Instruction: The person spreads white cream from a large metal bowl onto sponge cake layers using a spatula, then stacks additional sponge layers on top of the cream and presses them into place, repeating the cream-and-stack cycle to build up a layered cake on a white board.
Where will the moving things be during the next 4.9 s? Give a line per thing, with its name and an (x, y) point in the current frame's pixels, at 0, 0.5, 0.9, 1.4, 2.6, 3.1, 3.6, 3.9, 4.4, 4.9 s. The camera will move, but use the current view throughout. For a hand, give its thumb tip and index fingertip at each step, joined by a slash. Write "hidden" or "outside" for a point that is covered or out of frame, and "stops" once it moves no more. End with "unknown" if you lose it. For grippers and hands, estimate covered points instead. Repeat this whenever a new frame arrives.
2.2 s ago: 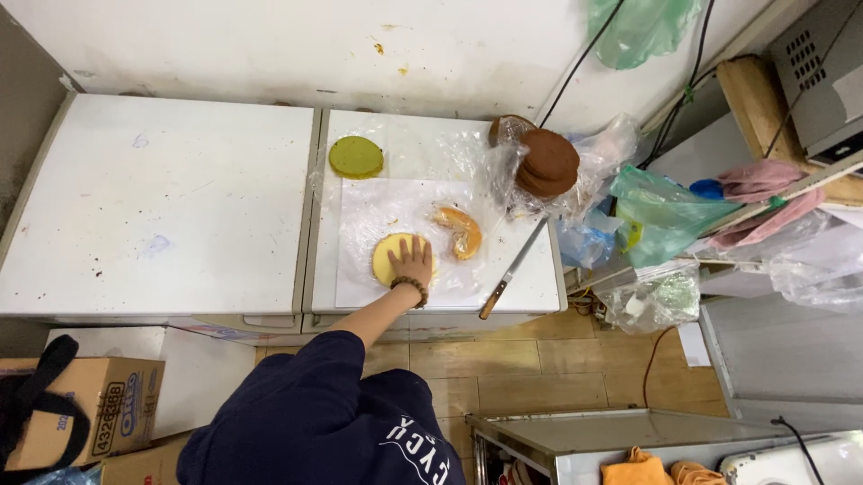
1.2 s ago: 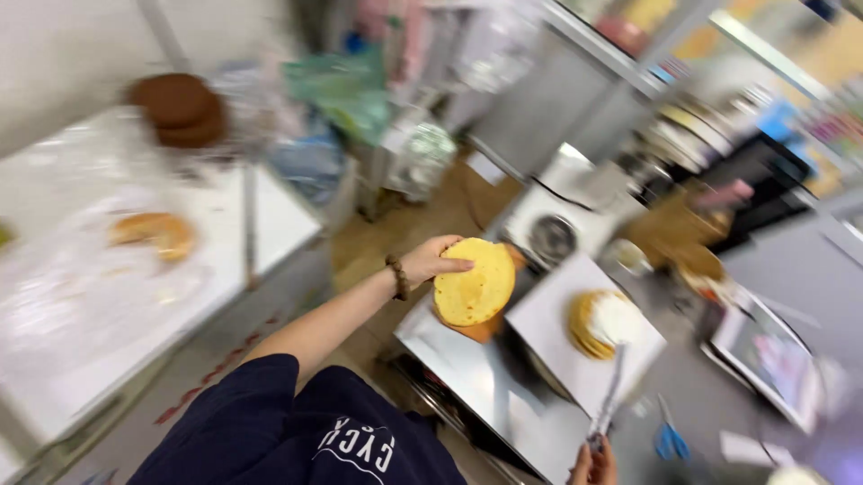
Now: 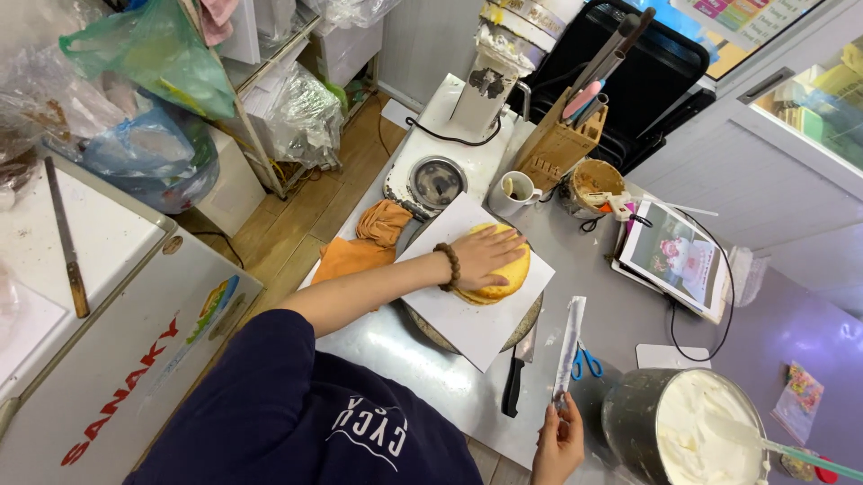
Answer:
round yellow sponge layer: (494, 261) (488, 260) (491, 261) (484, 260) (484, 254) (485, 263) (472, 267) (474, 276) (479, 277) (482, 281)
pink-handled icing spatula: (565, 370) (555, 361) (521, 335) (533, 336) (622, 385) (585, 423) (550, 459) (524, 428) (501, 432) (520, 394)
left hand: (506, 283)/(521, 249) (482, 251)/(510, 205) (460, 301)/(503, 274) (435, 273)/(492, 226) (418, 238)/(401, 201) (426, 310)/(419, 254) (393, 347)/(401, 290) (399, 328)/(400, 268) (414, 445)/(459, 411) (443, 315)/(509, 293)
right hand: (551, 409)/(566, 396) (505, 380)/(539, 367) (477, 346)/(511, 339) (490, 343)/(526, 342) (584, 412)/(616, 406) unknown

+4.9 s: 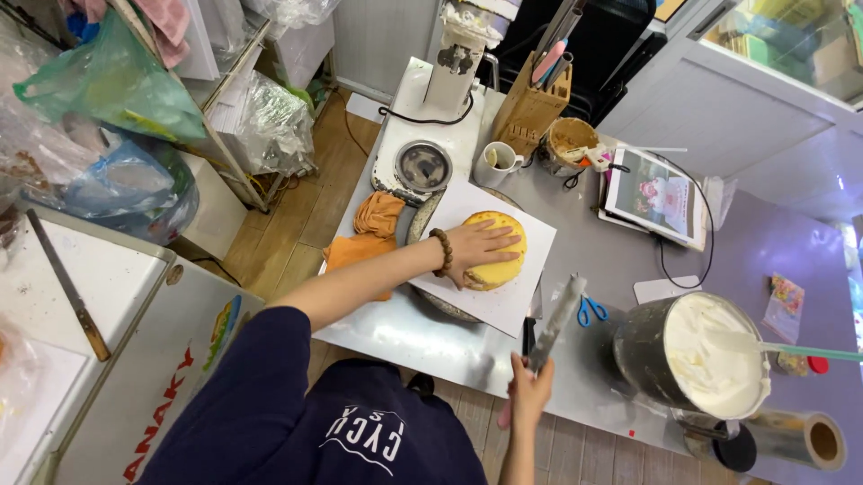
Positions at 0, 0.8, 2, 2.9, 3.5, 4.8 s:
round metal cake turntable: (473, 257) (472, 262) (476, 266) (476, 266) (476, 266) (490, 261)
pink-handled icing spatula: (545, 345) (552, 316) (539, 279) (546, 283) (583, 362) (555, 330)
left hand: (460, 287)/(519, 254) (456, 239)/(458, 204) (480, 275)/(464, 207) (465, 290)/(498, 236) (506, 296)/(526, 240) (464, 280)/(454, 241)
right hand: (515, 355)/(529, 361) (523, 324)/(540, 321) (513, 291)/(533, 270) (523, 290)/(543, 271) (568, 371)/(592, 364) (577, 330)/(592, 325)

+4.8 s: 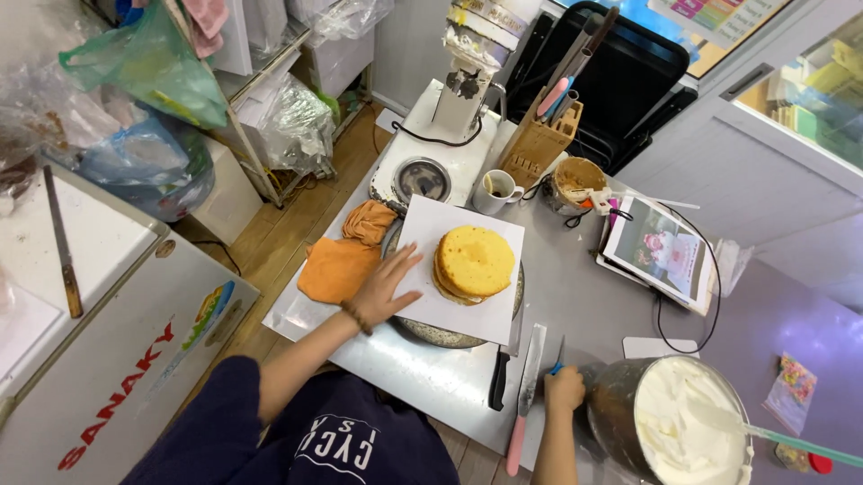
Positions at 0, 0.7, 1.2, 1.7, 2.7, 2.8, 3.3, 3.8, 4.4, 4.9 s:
white square board with layered cake: (457, 271) (441, 258) (441, 257) (443, 258) (441, 266) (441, 266) (441, 266) (439, 268) (447, 268) (451, 264)
round metal cake turntable: (454, 279) (436, 266) (435, 266) (438, 266) (443, 273) stops
blue-handled scissors: (558, 364) (492, 305) (499, 320) (494, 324) (465, 312) (467, 312) (448, 313) (483, 367) (543, 429) (545, 405)
left hand: (421, 293)/(420, 252) (387, 327)/(401, 297) (386, 322)/(399, 295) (383, 314)/(395, 291) (381, 314)/(394, 291) (380, 310)/(393, 289) (377, 307)/(392, 288) (398, 314)/(413, 276) (389, 278)/(399, 252) (465, 378)/(485, 340)
right hand: (554, 373)/(571, 371) (483, 300)/(482, 296) (488, 315)/(489, 310) (481, 314)/(485, 311) (455, 321)/(455, 310) (456, 322)/(457, 312) (429, 313)/(437, 310) (464, 375)/(469, 361) (521, 428)/(547, 444) (536, 409)/(556, 404)

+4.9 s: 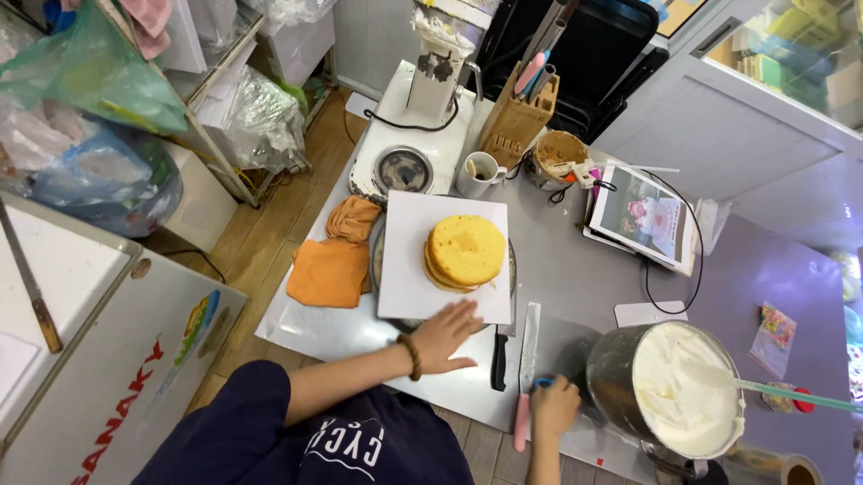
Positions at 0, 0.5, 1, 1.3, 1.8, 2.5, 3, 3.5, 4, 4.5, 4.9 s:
round yellow sponge layer: (468, 249) (466, 252) (464, 264) (464, 264) (464, 264) (464, 264) (462, 259) (466, 264) (461, 266) (459, 259) (454, 261)
pink-handled icing spatula: (527, 375) (527, 375) (528, 373) (567, 396) outside (689, 453) (467, 277) (432, 253) (425, 253) (420, 267) (410, 253)
left hand: (471, 371)/(487, 332) (490, 351)/(490, 314) (509, 403)/(520, 384) (449, 393)/(466, 377) (453, 378)/(465, 359) (459, 381)/(467, 367) (413, 319)/(406, 302) (407, 314)/(405, 301) (401, 313)/(401, 304) (379, 270)/(380, 276) (374, 249)/(377, 256)
right hand: (540, 388)/(559, 381) (526, 395)/(539, 385) (513, 409)/(538, 385) (561, 435)/(566, 412) outside (695, 484)/(684, 472) (499, 282)/(474, 273) (439, 258)/(441, 256) (432, 255)/(441, 257) (426, 267)/(429, 268) (419, 262)/(420, 261)

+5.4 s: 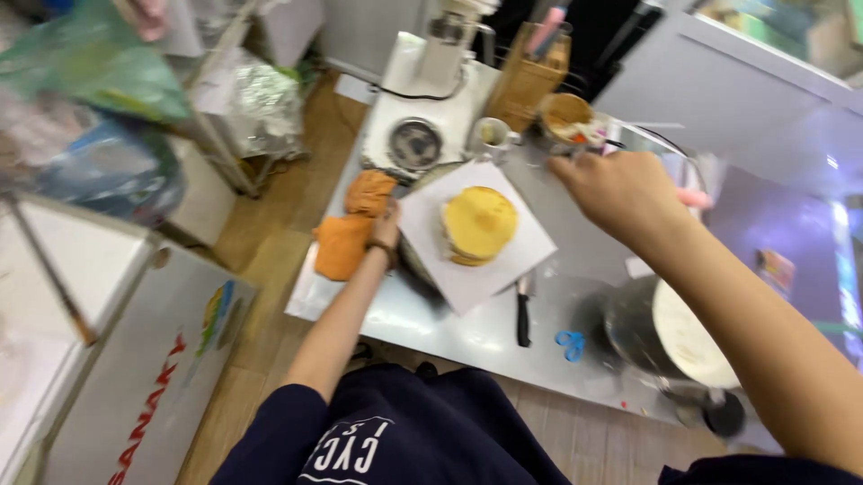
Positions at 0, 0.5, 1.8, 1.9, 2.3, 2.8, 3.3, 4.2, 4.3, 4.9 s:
round yellow sponge layer: (480, 221) (477, 213) (493, 212) (497, 211) (499, 213) (499, 218) (494, 211) (490, 212) (486, 212) (496, 204)
round metal cake turntable: (467, 233) (476, 231) (481, 232) (485, 229) (477, 233) (476, 233) (475, 228) (473, 233) (472, 235) (481, 230)
pink-handled icing spatula: (614, 179) (814, 376) (493, 210) (485, 200) (474, 199) (464, 173) (473, 201) (530, 162) (658, 182) (784, 347)
left hand: (395, 199)/(396, 216) (428, 247)/(419, 244) (447, 267)/(421, 252) (445, 260)/(417, 244) (440, 261)/(420, 249) (466, 292)/(454, 267) (427, 245)/(413, 235) (412, 218)/(405, 213) (408, 211)/(402, 208) (425, 236)/(415, 232)
right hand: (583, 184)/(562, 168) (814, 380)/(809, 363) (488, 212)/(472, 216) (490, 205)/(493, 208) (481, 198)/(485, 199) (462, 177)/(462, 178) (478, 204)/(478, 207) (537, 169)/(522, 161) (634, 179)/(625, 174) (778, 374)/(792, 356)

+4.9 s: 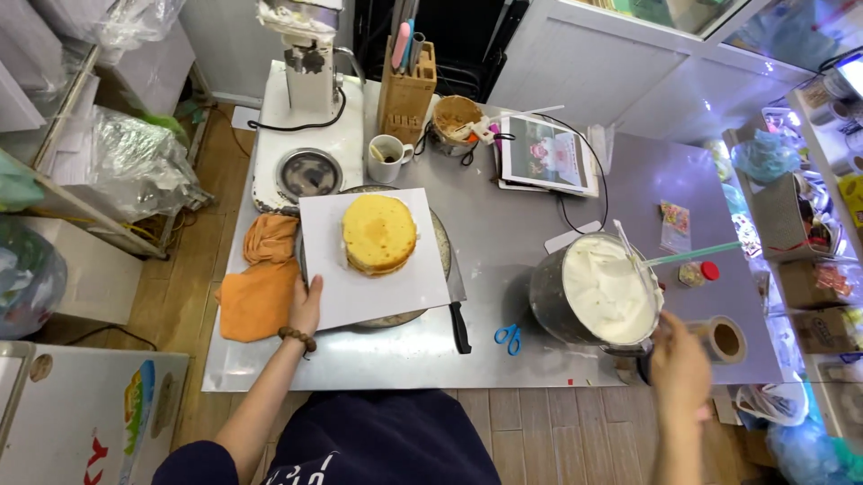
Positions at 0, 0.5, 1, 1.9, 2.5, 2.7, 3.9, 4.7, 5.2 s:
pink-handled icing spatula: (657, 307) (591, 383) (631, 334) (680, 335) (701, 353) (658, 355) (356, 227) (332, 195) (357, 237)
left hand: (318, 277)/(311, 272) (315, 275)/(310, 269) (316, 272)/(310, 272) (315, 279)/(312, 273) (313, 279)/(308, 273) (313, 279)/(308, 273) (329, 285)/(322, 270) (362, 318)/(359, 305) (328, 291)/(328, 280)
right hand: (656, 334)/(664, 314) (573, 412)/(591, 392) (634, 356)/(620, 361) (681, 335)/(684, 336) (706, 354)/(698, 347) (649, 347)/(655, 348) (361, 222)/(365, 228) (328, 208)/(329, 202) (360, 244)/(364, 241)

